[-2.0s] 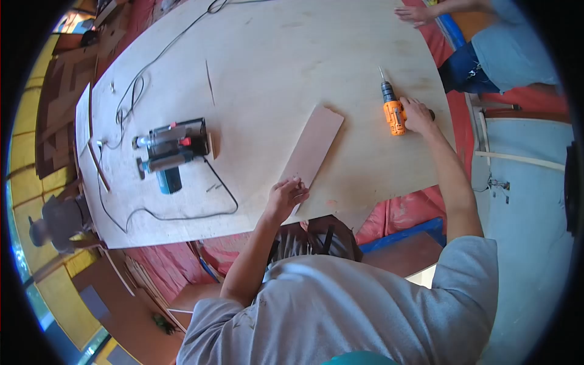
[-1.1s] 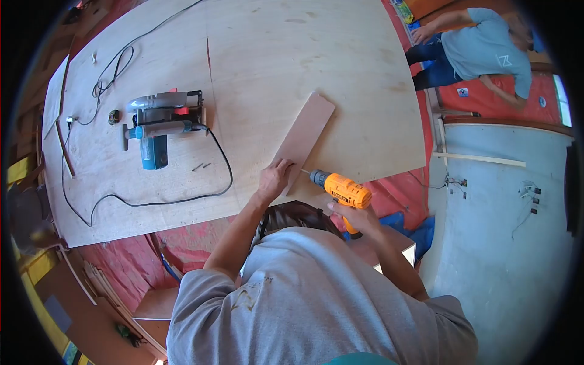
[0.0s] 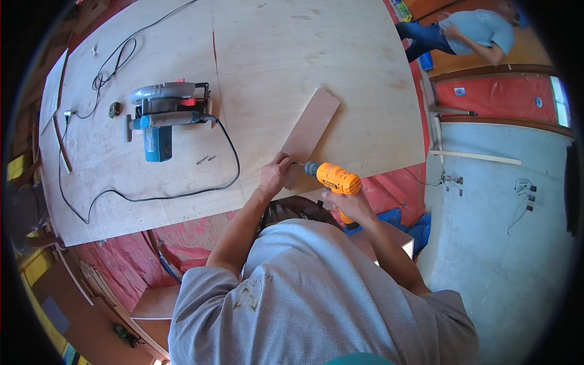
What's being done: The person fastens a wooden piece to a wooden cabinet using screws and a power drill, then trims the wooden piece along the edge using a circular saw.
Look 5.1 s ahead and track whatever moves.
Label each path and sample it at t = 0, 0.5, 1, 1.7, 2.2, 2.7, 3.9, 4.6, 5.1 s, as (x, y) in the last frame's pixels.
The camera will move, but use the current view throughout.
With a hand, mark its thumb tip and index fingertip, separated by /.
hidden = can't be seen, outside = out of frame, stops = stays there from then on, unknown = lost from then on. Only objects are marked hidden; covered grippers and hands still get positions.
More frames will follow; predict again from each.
orange cordless drill: (336, 179) (334, 175) (329, 175) (329, 166) (331, 166) (348, 168) (366, 159) (355, 167) (362, 175)
dark screw: (212, 158) (212, 158) (212, 158) (212, 158) (212, 158) (212, 158) (212, 158) (212, 158) (239, 161)
dark screw: hidden hidden hidden hidden hidden (290, 135) (271, 124) (246, 125) (246, 125)
left hand: (292, 166)/(294, 161) (288, 168)/(293, 161) (287, 170)/(292, 163) (292, 162)/(296, 155) (290, 163)/(294, 154) (288, 136)/(293, 135) (270, 121)/(274, 124) (210, 161)/(207, 161) (236, 166)/(239, 162)
right hand: (326, 193)/(329, 190) (326, 192)/(330, 182) (322, 191)/(327, 180) (324, 183)/(330, 174) (327, 181)/(332, 171) (335, 186)/(335, 173) (344, 174)/(346, 166) (337, 182)/(340, 175) (345, 186)/(347, 180)

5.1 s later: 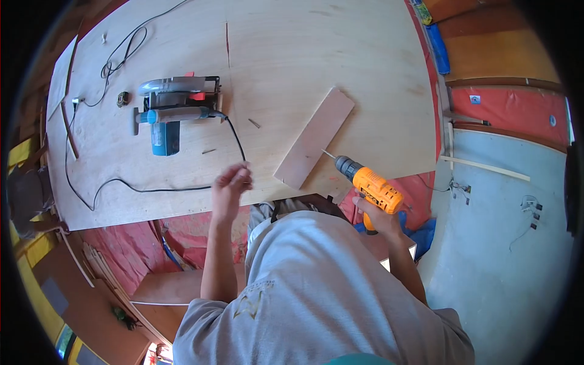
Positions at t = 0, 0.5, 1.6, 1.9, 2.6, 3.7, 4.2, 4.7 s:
orange cordless drill: (375, 190) (382, 189) (372, 132) (368, 131) (373, 166) (356, 315) (330, 322) (360, 311)
short plywood strip: (315, 138) (315, 138) (315, 138) (315, 138) (321, 138) (400, 227) (422, 259) (417, 283)
dark screw: (306, 158) (306, 158) (306, 158) (306, 158) hidden (390, 232) (422, 259) (423, 275)
dark screw: (247, 165) (327, 143) (331, 127) (330, 124) hidden (403, 217) (419, 253) (413, 282)
left hand: (244, 171)/(247, 165) (317, 138)/(323, 142) (327, 127)/(334, 123) (339, 147)/(345, 147) (326, 151)/(311, 120) (403, 228)/(407, 218) (423, 260)/(426, 256) (417, 285)/(417, 285)
right hand: (357, 199)/(359, 193) (363, 199)/(365, 192) (363, 149)/(365, 141) (363, 147)/(365, 139) (372, 183)/(369, 182) (353, 317)/(352, 314) (332, 320)/(328, 319) (366, 308)/(361, 307)

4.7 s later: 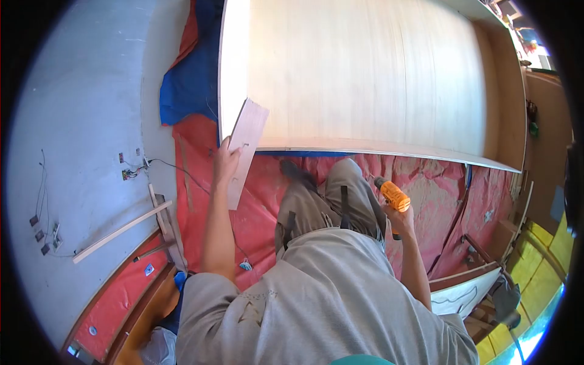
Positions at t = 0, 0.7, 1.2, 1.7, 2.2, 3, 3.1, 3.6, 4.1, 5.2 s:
orange cordless drill: (393, 195) (385, 163) (361, 159) (345, 139) (319, 106) (303, 104) stops
short plywood strip: (243, 153) (264, 116) (294, 137) (292, 146) stops
dark screw: (237, 179) hidden hidden hidden (275, 139) stops
dark screw: (246, 145) (270, 116) (304, 138) (299, 145) (297, 142) stops
left hand: (240, 148)/(234, 137) (264, 112)/(261, 104) (303, 129)/(304, 129) (295, 144)/(297, 146) (293, 140)/(294, 143) (296, 139)/(298, 142) stops
right hand: (385, 205)/(388, 199) (375, 171)/(377, 167) (346, 163)/(353, 164) (335, 144)/(339, 140) (320, 115)/(321, 114) (309, 112)/(309, 113) stops

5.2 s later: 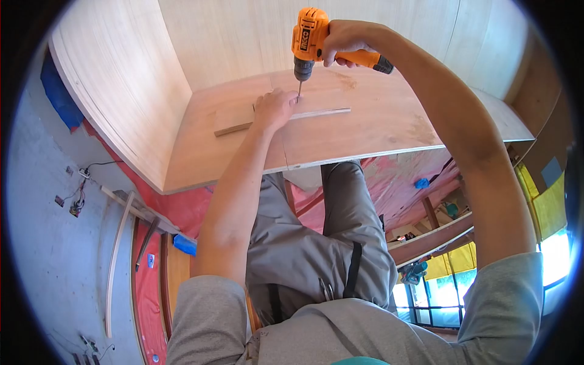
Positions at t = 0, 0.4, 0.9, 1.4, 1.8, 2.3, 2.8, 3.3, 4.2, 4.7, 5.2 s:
orange cordless drill: (310, 36) (309, 36) (305, 32) (296, 33) (293, 34) (295, 36) (291, 35) (287, 37) (287, 38) (295, 39) (302, 36)
left hand: (292, 100)/(297, 99) (293, 99)/(298, 99) (293, 101)/(297, 100) (292, 101)/(297, 99) (291, 100)/(296, 98) (290, 100)/(295, 99) (292, 102)/(293, 100) (302, 121)/(290, 114) (296, 168)/(293, 123) (300, 169)/(292, 123) (306, 112)/(291, 99)
right hand: (329, 64)/(326, 57) (329, 64)/(324, 56) (323, 59)/(322, 53) (319, 60)/(314, 52) (321, 61)/(310, 54) (324, 60)/(312, 53) (318, 57)/(316, 43) (315, 46)/(314, 33) (315, 46)/(314, 39) (323, 47)/(317, 40) (330, 56)/(324, 43)

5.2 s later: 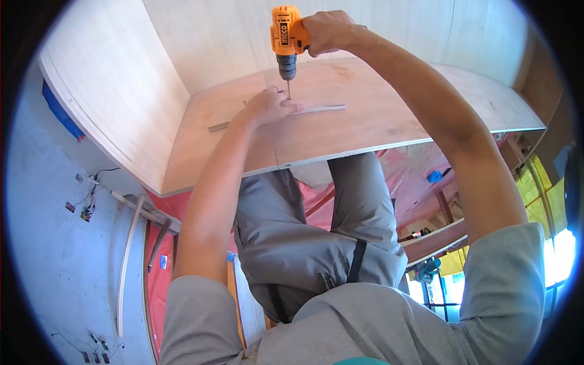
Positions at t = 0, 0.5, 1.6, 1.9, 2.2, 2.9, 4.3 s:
orange cordless drill: (287, 32) (289, 31) (265, 35) (272, 33) (274, 36) (283, 36) (239, 36)
left hand: (302, 109)/(287, 98) (302, 111)/(284, 100) (287, 74)/(289, 81) (298, 87)/(288, 93) (294, 103)/(289, 101) (285, 96)/(275, 76) (241, 103)/(246, 98)
right hand: (319, 49)/(312, 36) (321, 48)/(320, 37) (297, 48)/(297, 36) (302, 53)/(302, 36) (303, 60)/(301, 40) (311, 59)/(314, 47) (257, 58)/(265, 41)

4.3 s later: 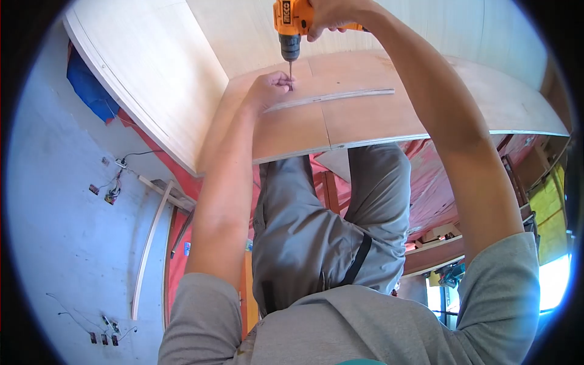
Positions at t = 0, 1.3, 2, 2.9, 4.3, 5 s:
orange cordless drill: (292, 15) (283, 14) (273, 17) (278, 19) (318, 12) (346, 14)
left hand: (288, 86)/(292, 81) (298, 88)/(299, 85) (290, 81)/(296, 75) outside/(276, 5) outside outside
right hand: (312, 37)/(319, 23) (298, 32)/(305, 32) (294, 36)/(297, 30) (305, 38)/(303, 30) (339, 43)/(336, 33) (368, 43)/(364, 33)

